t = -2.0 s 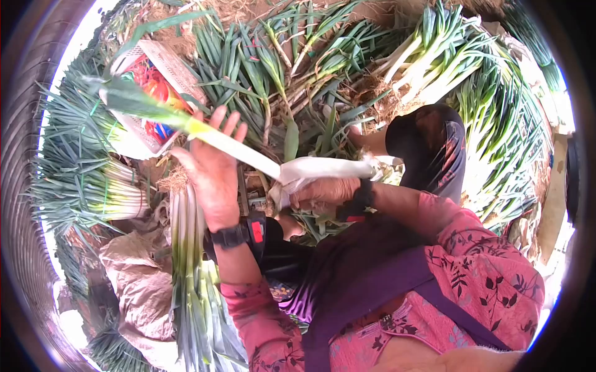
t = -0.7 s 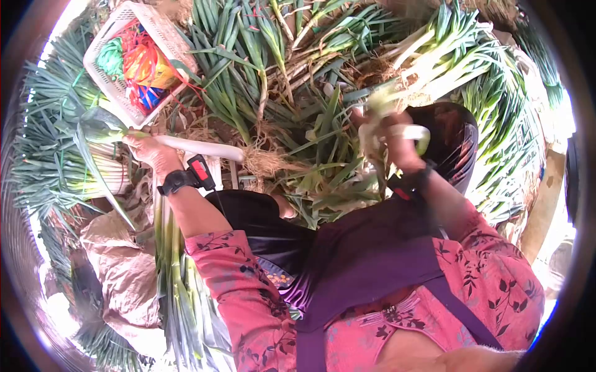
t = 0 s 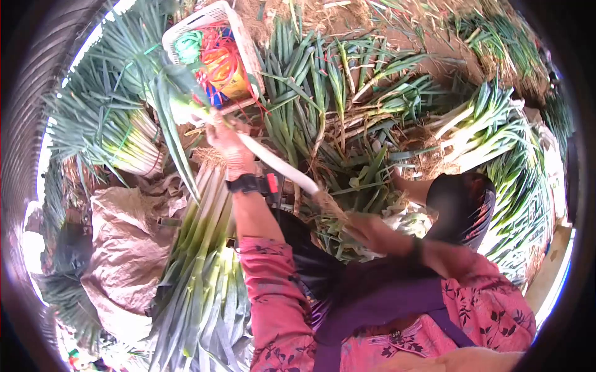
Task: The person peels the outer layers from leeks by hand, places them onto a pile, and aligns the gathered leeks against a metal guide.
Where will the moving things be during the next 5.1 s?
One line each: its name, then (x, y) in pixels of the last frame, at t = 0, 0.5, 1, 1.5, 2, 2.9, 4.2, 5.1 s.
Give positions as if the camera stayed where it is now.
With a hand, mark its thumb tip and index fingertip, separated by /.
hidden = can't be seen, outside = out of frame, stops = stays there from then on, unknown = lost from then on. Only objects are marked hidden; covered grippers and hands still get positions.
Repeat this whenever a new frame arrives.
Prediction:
peeled leek with white stalk: (210, 116) (283, 125) (327, 172) (121, 247) (195, 252) (215, 239) (221, 229) (231, 210)
pile of peeled leeks: (205, 260) (205, 260) (205, 260) (205, 260) (208, 256) (215, 243) (221, 234) (221, 223)
left hand: (214, 110)/(222, 108) (280, 118)/(291, 110) (342, 155)/(339, 152) (96, 253)/(95, 233) (187, 282)/(173, 264) (199, 325)/(176, 294) (215, 269)/(207, 246) (235, 272)/(214, 250)
right hand: (350, 230)/(345, 217) (362, 178)/(361, 159) (356, 210)/(330, 217) (208, 218)/(188, 206) (229, 192)/(216, 195) (232, 208)/(232, 205) (233, 208)/(234, 205) (300, 171)/(297, 169)

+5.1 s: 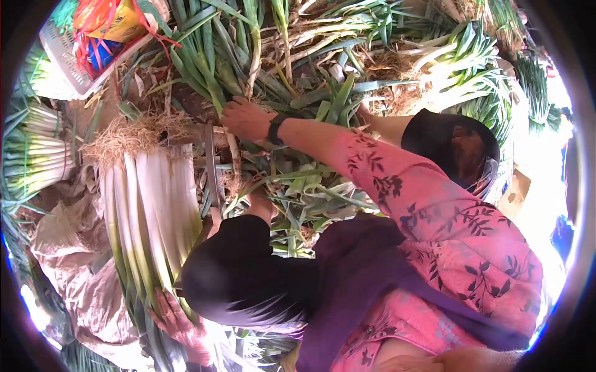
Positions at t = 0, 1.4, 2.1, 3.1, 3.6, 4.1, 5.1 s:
large leek with dirty stalk: (217, 98) (247, 71) (476, 146) (224, 27) (193, 56) (198, 51) (196, 64)
pile of peeled leeks: (154, 246) (154, 241) (155, 267) stops
left hand: (202, 310)/(165, 291) (198, 311)/(161, 292) (398, 90)/(389, 76) (203, 2)/outside (158, 46)/(171, 29) (197, 39)/(200, 6) (187, 33)/(169, 6)
right hand: (234, 125)/(230, 122) (272, 122)/(275, 125) (511, 256)/(497, 254) (375, 103)/(367, 111) (295, 103)/(295, 61) (302, 111)/(296, 94) (301, 132)/(312, 104)

